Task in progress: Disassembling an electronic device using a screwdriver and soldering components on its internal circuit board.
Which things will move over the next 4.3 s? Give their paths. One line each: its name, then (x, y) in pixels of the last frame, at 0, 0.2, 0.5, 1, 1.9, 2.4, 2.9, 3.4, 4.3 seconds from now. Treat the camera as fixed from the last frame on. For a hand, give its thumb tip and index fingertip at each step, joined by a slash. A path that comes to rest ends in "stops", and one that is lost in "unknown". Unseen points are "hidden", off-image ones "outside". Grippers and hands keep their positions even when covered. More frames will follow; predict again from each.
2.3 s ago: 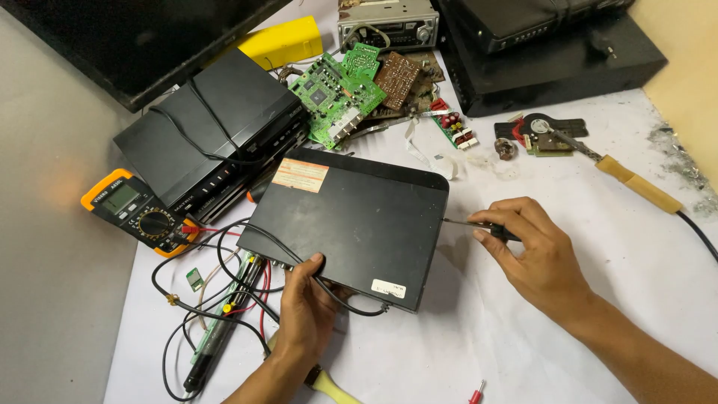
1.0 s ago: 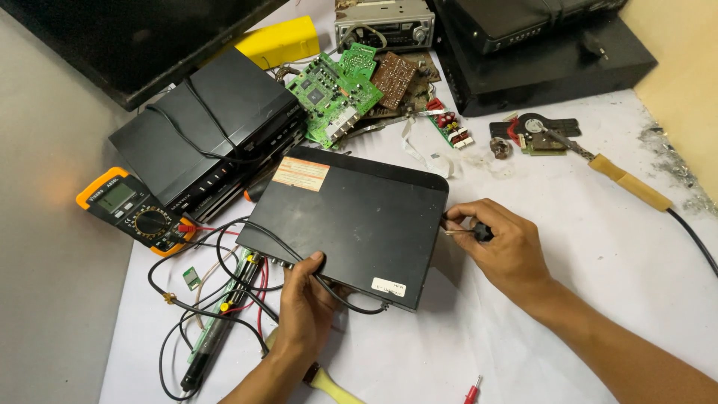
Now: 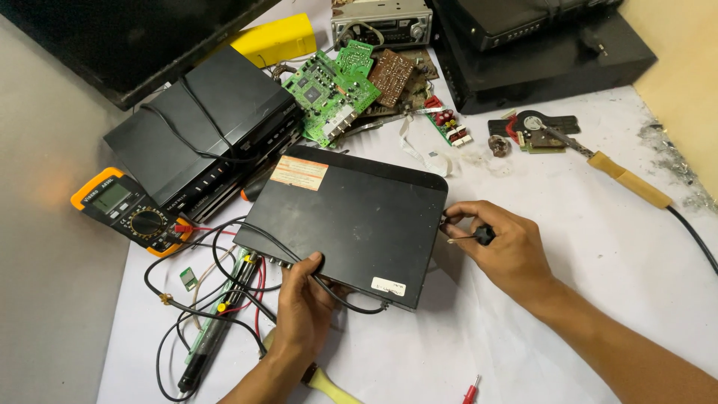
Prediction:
black-handled screwdriver: (478, 236) (475, 233) (504, 240) (502, 230) (479, 286) (469, 285) (477, 296) (478, 284) (478, 263)
left hand: (319, 256)/(319, 276) (318, 256)/(332, 255) (318, 257)/(308, 293) (318, 257)/(319, 278) (314, 258)/(316, 264) (313, 259)/(315, 266) (315, 256)/(317, 264) (314, 254)/(321, 256) (319, 256)/(308, 291)
right hand: (448, 232)/(450, 216) (449, 232)/(448, 216) (491, 228)/(489, 228) (490, 244)/(491, 222) (464, 287)/(435, 275) (467, 278)/(431, 276) (461, 277)/(431, 280) (455, 281)/(432, 268) (468, 254)/(453, 259)

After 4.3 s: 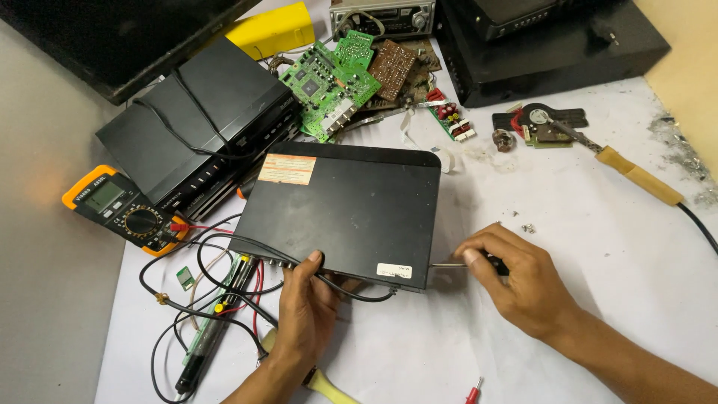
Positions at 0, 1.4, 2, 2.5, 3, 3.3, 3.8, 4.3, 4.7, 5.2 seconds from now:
black-handled screwdriver: (482, 264) (472, 250) (475, 252) (463, 257) (465, 255) (471, 251) (460, 256) (468, 258) (465, 256) (470, 252)
left hand: (319, 255)/(307, 292) (316, 250)/(329, 249) (316, 250)/(332, 252) (315, 251)/(326, 246) (316, 250)/(330, 247) (315, 249)/(329, 248) (315, 249)/(326, 246) (314, 249)/(321, 246) (314, 251)/(310, 268) (313, 249)/(316, 252)
right hand: (472, 254)/(457, 259) (462, 257)/(461, 249) (468, 250)/(463, 239) (472, 246)/(463, 260) (468, 250)/(464, 262) (463, 254)/(465, 241) (473, 247)/(460, 259) (462, 258)/(461, 262) (468, 252)/(465, 261) (460, 259)/(457, 250)

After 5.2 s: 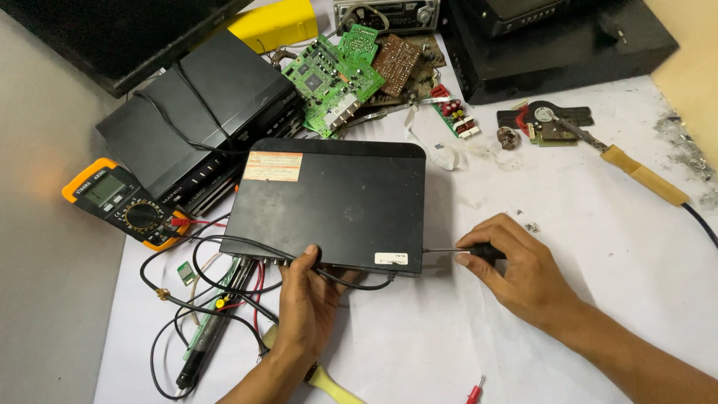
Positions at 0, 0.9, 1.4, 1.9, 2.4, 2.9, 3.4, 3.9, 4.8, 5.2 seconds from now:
black-handled screwdriver: (473, 250) (475, 250) (476, 252) (472, 252) (475, 251) (469, 250) (456, 260) (506, 244) hidden hidden
black device chassis with circuit boards: (329, 206) (328, 208) (327, 210) (326, 206) (327, 206) (329, 207) (327, 209) (345, 215) (355, 214) (354, 213)
black power cord: (269, 247) (266, 247) (268, 248) (269, 246) (270, 248) (270, 246) (267, 245) (297, 261) (306, 259) (305, 256)
left hand: (315, 246)/(317, 249) (315, 248)/(309, 279) (315, 246)/(315, 252) (315, 244)/(313, 247) (316, 245)/(331, 237) (315, 245)/(313, 252) (315, 246)/(310, 249) (334, 266)/(319, 240) (357, 271)/(329, 230) (353, 265)/(322, 225)
right hand: (463, 257)/(460, 249) (464, 257)/(463, 247) (460, 268)/(467, 246) (469, 255)/(456, 245) (466, 256)/(456, 235) (464, 253)/(459, 246) (435, 256)/(433, 246) (509, 233)/(505, 226) (428, 299)/(427, 242) (421, 283)/(423, 246)

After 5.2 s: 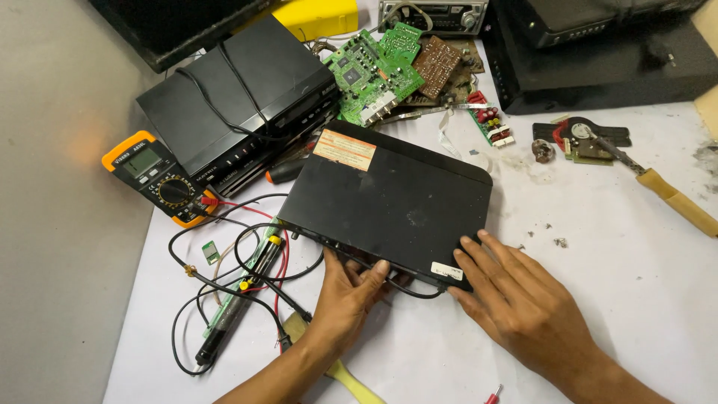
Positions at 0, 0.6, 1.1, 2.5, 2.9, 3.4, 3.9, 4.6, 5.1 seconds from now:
black-handled screwdriver: hidden hidden (523, 318) (523, 318) (523, 318) (523, 318) (523, 318) (558, 278) (519, 281)
black device top cover with stickers: (387, 211) (383, 214) (415, 176) outside outside (605, 21) stops
black device chassis with circuit boards: (387, 211) (385, 214) (390, 220) (396, 214) (397, 213) (400, 217) (406, 235) (420, 256) (444, 246)
black power cord: (334, 249) (336, 252) (339, 242) (341, 246) (339, 246) (340, 248) (315, 244) (332, 222) (327, 228)
left hand: (384, 263)/(352, 220) (388, 266)/(362, 232) (386, 261)/(360, 234) (381, 253)/(364, 241) (381, 255)/(364, 238) (381, 257)/(364, 240) (343, 265)/(337, 256) (355, 245)/(365, 230) (358, 232)/(356, 211)
right hand: (451, 287)/(458, 251) (457, 289)/(452, 263) (540, 214)/(525, 182) (687, 28)/(654, 12) (642, 35)/(620, 36) (532, 161)/(512, 129) (559, 248)/(522, 215) (553, 279)/(543, 281) (502, 312)/(502, 280)

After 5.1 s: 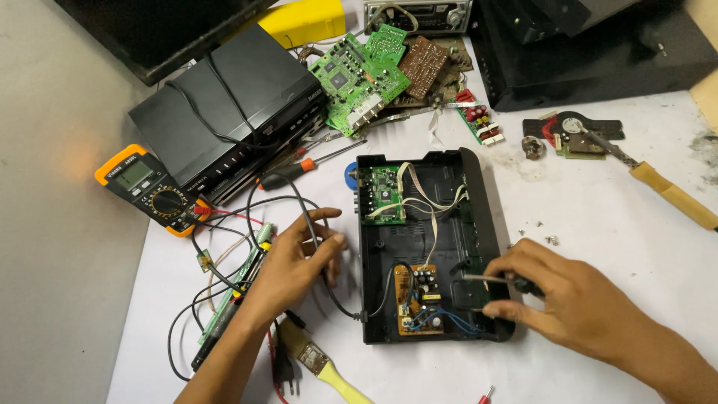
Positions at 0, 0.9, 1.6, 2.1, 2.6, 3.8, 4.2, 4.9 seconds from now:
black-handled screwdriver: (507, 281) (504, 299) (485, 303) (485, 304) (484, 301) stops
black device chassis with circuit boards: (431, 247) (447, 241) (428, 240) (425, 239) (420, 237) stops
black power cord: (313, 233) (333, 243) (318, 240) (320, 229) stops
left hand: (343, 236)/(344, 215) (380, 260)/(374, 238) (333, 254)/(311, 272) (386, 292)/(385, 254) (383, 296)/(392, 257) (387, 302)/(411, 281) (390, 295)/(402, 295) (392, 294)/(396, 294)
right hand: (490, 312)/(491, 280) (512, 345)/(505, 299) (492, 339)/(483, 297) (491, 340)/(484, 298) (491, 338)/(484, 295) (491, 338)/(481, 296) (491, 336)/(481, 294) (491, 332)/(479, 290)

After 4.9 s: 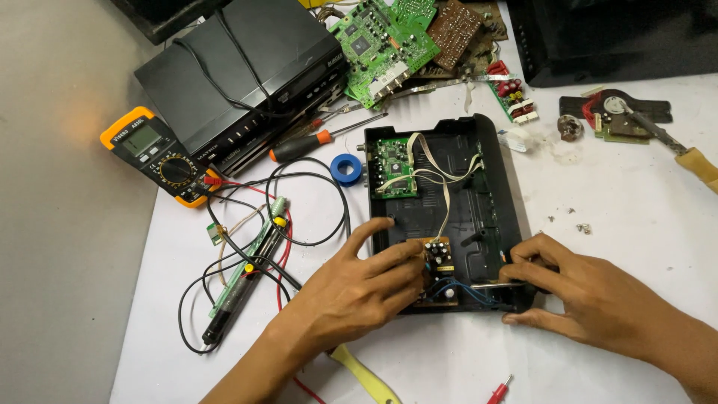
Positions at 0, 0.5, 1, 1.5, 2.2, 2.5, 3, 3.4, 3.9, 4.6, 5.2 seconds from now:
black-handled screwdriver: (505, 285) (507, 286) (506, 287) (509, 280) (509, 280) (510, 280) (511, 282) (512, 284) (518, 310) (519, 282) (518, 274)
black device chassis with circuit boards: (444, 217) (447, 214) (445, 214) (437, 212) (433, 211) (433, 211) (431, 212) (433, 209) (437, 206) (428, 205) (428, 205)
blue wires with white connector: (459, 286) (459, 286) (459, 286) (459, 286) (464, 277) (465, 276) (462, 278) (456, 276) (459, 274) (490, 219) (490, 219)
left hand: (415, 279)/(419, 279) (409, 281)/(424, 278) (408, 283)/(426, 275) (407, 272)/(430, 270) (422, 304)/(427, 282) (430, 300)/(425, 281) (405, 304)/(427, 295) (437, 286)/(435, 274) (426, 270)/(436, 257) (391, 242)/(408, 252) (370, 254)/(399, 244)
right hand: (512, 321)/(502, 277) (512, 322)/(504, 276) (511, 321)/(505, 275) (519, 305)/(506, 274) (517, 306)/(503, 273) (518, 306)/(503, 272) (517, 305)/(506, 276) (517, 305)/(506, 276) (483, 307)/(486, 270) (506, 262)/(497, 252) (488, 292)/(489, 238)

